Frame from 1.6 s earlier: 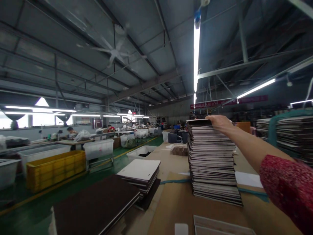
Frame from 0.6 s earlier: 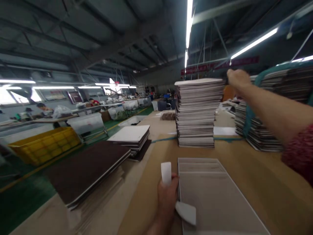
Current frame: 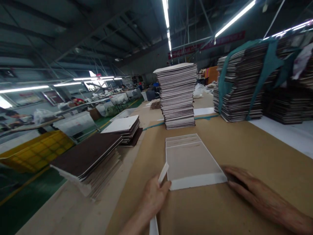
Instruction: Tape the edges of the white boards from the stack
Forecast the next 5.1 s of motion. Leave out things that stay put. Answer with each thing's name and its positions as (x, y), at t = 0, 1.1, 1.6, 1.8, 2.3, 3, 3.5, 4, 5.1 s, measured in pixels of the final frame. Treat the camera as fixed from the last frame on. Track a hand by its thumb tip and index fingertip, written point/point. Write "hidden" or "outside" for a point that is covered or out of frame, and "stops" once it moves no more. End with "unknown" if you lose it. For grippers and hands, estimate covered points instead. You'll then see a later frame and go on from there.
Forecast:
white-edged board: (192, 163) hidden outside stops
bunch of white tape strips: (162, 176) hidden (187, 227) (196, 231) outside outside outside outside outside

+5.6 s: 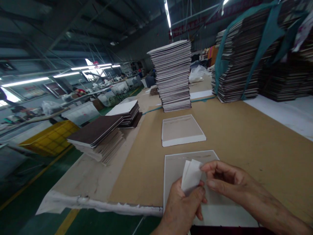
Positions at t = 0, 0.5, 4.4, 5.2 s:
white-edged board: (203, 189) (203, 189) (193, 166) (197, 178)
bunch of white tape strips: (191, 176) (193, 179) hidden (165, 158)
right hand: (208, 178)/(204, 177) (202, 166)/(202, 175) (209, 152)/(212, 157) (214, 155)/(212, 155)

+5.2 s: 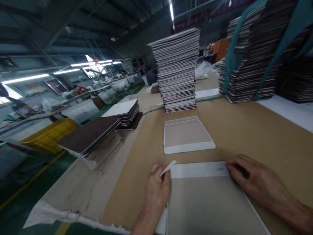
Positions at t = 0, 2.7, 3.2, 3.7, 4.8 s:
white-edged board: (208, 201) (165, 31) (168, 33) (170, 34) (170, 34)
bunch of white tape strips: (167, 170) hidden hidden (147, 144) (163, 148)
right hand: (228, 169)/(224, 167) (165, 10)/(168, 14) unknown

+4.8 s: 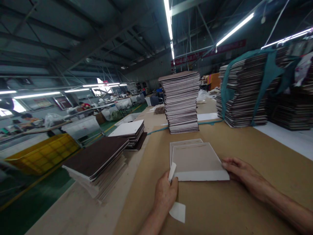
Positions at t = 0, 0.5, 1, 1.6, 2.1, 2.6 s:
white-edged board: (198, 162) (217, 202) outside stops
bunch of white tape strips: (172, 173) (155, 182) (215, 225) outside outside (219, 227)
left hand: (175, 177)/(176, 174) (168, 184)/(166, 181) outside outside outside outside
right hand: (222, 164)/(221, 162) (248, 208)/(234, 189) unknown

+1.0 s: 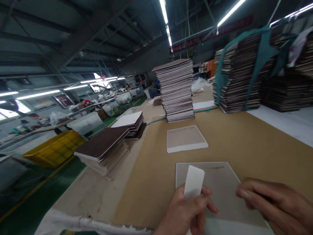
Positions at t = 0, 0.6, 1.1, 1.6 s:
bunch of white tape strips: (194, 183) (209, 194) (209, 194) (198, 185)
left hand: (207, 195)/(205, 192) (229, 210)/(218, 200) (227, 204)/(221, 199) (210, 190)/(216, 210)

